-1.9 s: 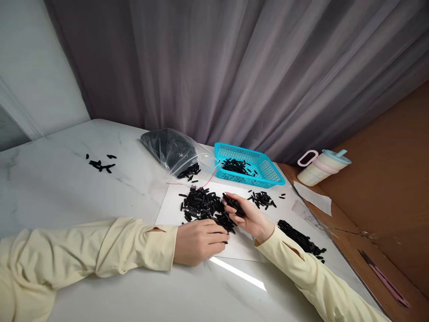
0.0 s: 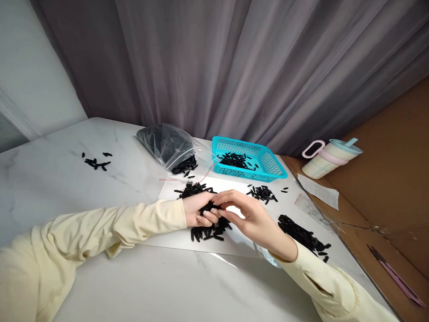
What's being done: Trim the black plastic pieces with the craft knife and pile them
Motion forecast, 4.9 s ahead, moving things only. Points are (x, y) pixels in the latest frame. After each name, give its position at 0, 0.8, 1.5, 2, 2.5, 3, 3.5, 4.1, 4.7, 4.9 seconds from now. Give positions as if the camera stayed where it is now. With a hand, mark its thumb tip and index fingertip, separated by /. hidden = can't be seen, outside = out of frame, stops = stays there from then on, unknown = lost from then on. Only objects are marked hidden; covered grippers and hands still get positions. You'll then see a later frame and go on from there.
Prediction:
handful of black plastic pieces: (207, 208) (199, 221) (197, 223) (197, 223) (197, 224) (197, 225) (198, 226) (197, 227) (197, 234) (198, 238)
small black plastic piece: hidden (214, 218) (217, 222) (218, 224) (217, 226) (217, 228) (217, 229) (216, 215) (222, 231) (224, 234)
left hand: (224, 201)/(221, 205) (216, 213)/(206, 224) (216, 219)/(207, 236) (216, 218)/(206, 236) (218, 220)/(203, 237) (217, 221)/(202, 237) (219, 221)/(204, 237) (216, 213)/(204, 230) (221, 226)/(202, 240) (222, 231)/(205, 245)
right hand: (223, 208)/(216, 206) (221, 224)/(223, 219) (223, 227)/(219, 223) (224, 228)/(220, 225) (222, 235)/(219, 229) (224, 234)/(221, 228) (222, 237)/(222, 228) (223, 233)/(218, 216) (219, 235)/(228, 233) (217, 237)/(227, 239)

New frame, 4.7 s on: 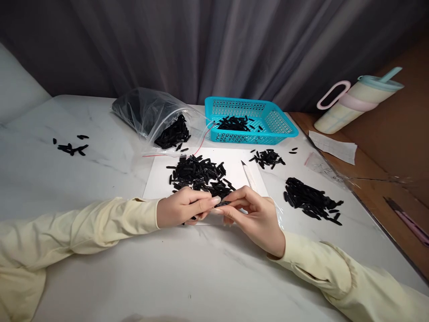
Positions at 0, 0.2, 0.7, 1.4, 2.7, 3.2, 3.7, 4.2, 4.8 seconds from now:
white craft knife: (251, 183) (251, 183) (251, 183) (251, 183) (251, 183) (251, 183) (251, 183) (269, 191) (294, 163)
small black plastic piece: (222, 204) (224, 207) (219, 200) (214, 197) (217, 196) (217, 199) (214, 198) (214, 195) (213, 194)
left hand: (220, 199)/(200, 217) (221, 205)/(203, 221) (216, 197)/(199, 214) (214, 189)/(200, 211) (215, 190)/(206, 208) (214, 192)/(206, 207) (212, 194)/(204, 209) (215, 193)/(203, 209) (214, 193)/(200, 209)
right hand: (219, 209)/(229, 206) (217, 212)/(228, 212) (223, 204)/(217, 202) (225, 202)/(217, 197) (223, 202)/(218, 202) (221, 205)/(216, 200) (254, 164)/(256, 161) (269, 174)/(257, 168) (260, 170)/(266, 198)

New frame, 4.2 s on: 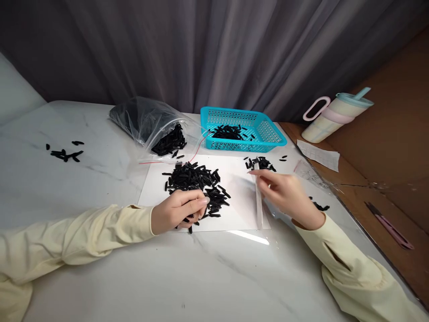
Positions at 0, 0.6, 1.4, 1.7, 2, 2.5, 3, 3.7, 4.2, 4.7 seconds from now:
white craft knife: (259, 197) (278, 172) (298, 220) (296, 235) (291, 238) (280, 248) (245, 257) (245, 256) (301, 210) (301, 224)
right hand: (260, 180)/(249, 174) (251, 177)/(257, 204) (235, 216)/(235, 216) (228, 217)/(232, 225) (227, 215)/(237, 228) (225, 214)/(226, 226) (228, 220)/(219, 226) (226, 216)/(219, 222) (228, 203)/(245, 218) (225, 212)/(236, 224)

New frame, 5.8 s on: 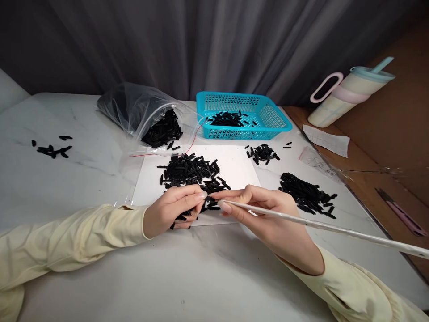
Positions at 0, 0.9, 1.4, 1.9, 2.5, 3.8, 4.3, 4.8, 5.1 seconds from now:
white craft knife: (312, 224) (305, 240) (370, 223) (387, 201) (255, 214) (234, 179) stops
handful of black plastic pieces: (185, 215) (185, 215) (190, 212) (190, 213) (187, 202) (181, 197) (175, 199) (171, 204) (172, 203)
small black plastic piece: (208, 197) (210, 197) (254, 182) (320, 183) hidden hidden hidden hidden hidden
small black plastic piece: hidden hidden hidden hidden hidden (200, 191) (202, 189) (197, 201) (197, 202)
left hand: (205, 193)/(194, 211) (206, 193)/(195, 210) (211, 190)/(202, 207) (217, 197)/(200, 210) (211, 183)/(211, 194) (205, 181)/(205, 188) (202, 184)/(190, 206) (201, 194)/(183, 212) (200, 195)/(182, 213)
right hand: (223, 206)/(234, 220) (221, 207)/(227, 218) (269, 189)/(276, 202) (325, 188)/(334, 202) (254, 178)/(239, 179) (198, 198)/(214, 207) (200, 196)/(214, 206) (197, 210)/(209, 212) (195, 213)/(210, 214)

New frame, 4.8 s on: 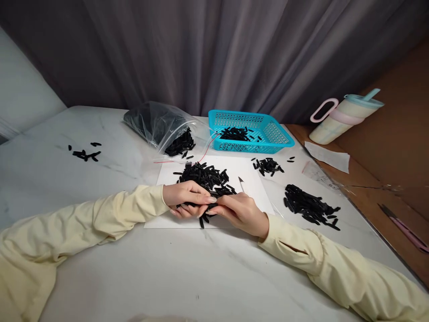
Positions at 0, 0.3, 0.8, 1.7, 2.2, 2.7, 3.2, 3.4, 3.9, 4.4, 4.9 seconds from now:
handful of black plastic pieces: (191, 204) (192, 203) (191, 204) (191, 203) (191, 203) (191, 203) (193, 206) (194, 209) (196, 195) stops
small black plastic piece: (212, 204) (212, 205) (213, 205) (214, 202) (214, 203) (214, 205) (213, 207) (213, 207) (218, 181) (219, 181) (219, 186)
left hand: (217, 197)/(200, 212) (217, 197)/(200, 213) (217, 197)/(199, 212) (218, 194)/(202, 214) (217, 195)/(203, 215) (218, 197)/(199, 212) (218, 198)/(197, 212) (219, 198)/(199, 212) (216, 179)/(201, 199) (216, 180)/(216, 193) (215, 182)/(204, 198)
right hand: (212, 212)/(221, 215) (211, 214)/(222, 217) (210, 215)/(221, 215) (212, 210)/(228, 220) (213, 209)/(229, 219) (209, 214)/(225, 217) (215, 217)/(221, 222) (213, 214)/(221, 219) (225, 183)/(224, 189) (222, 184)/(217, 187) (217, 191)/(210, 185)

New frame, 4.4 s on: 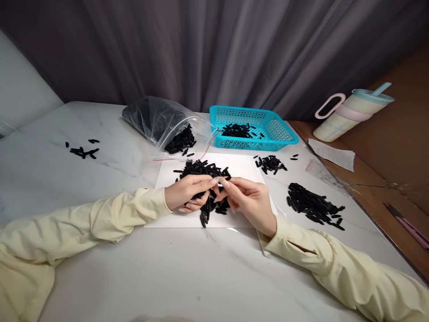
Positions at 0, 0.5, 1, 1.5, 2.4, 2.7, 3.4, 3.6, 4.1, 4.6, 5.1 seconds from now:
handful of black plastic pieces: (197, 195) (195, 195) (194, 202) stops
small black plastic piece: (221, 180) (221, 185) (218, 201) (217, 204) stops
left hand: (217, 179)/(218, 192) (216, 180)/(206, 197) (217, 195)/(200, 209) (217, 198)/(198, 213) (217, 200)/(199, 213) (219, 199)/(199, 213) (219, 199)/(199, 212) (218, 199)/(200, 213) (216, 197)/(198, 209) stops
right hand: (224, 184)/(219, 186) (218, 191)/(211, 184) (224, 206)/(220, 204) (223, 209)/(218, 209) (223, 210)/(219, 209) (224, 210)/(220, 208) (226, 210)/(220, 209) (227, 210)/(220, 209) (228, 209)/(218, 206) (228, 209)/(219, 207) (225, 211)/(219, 207)

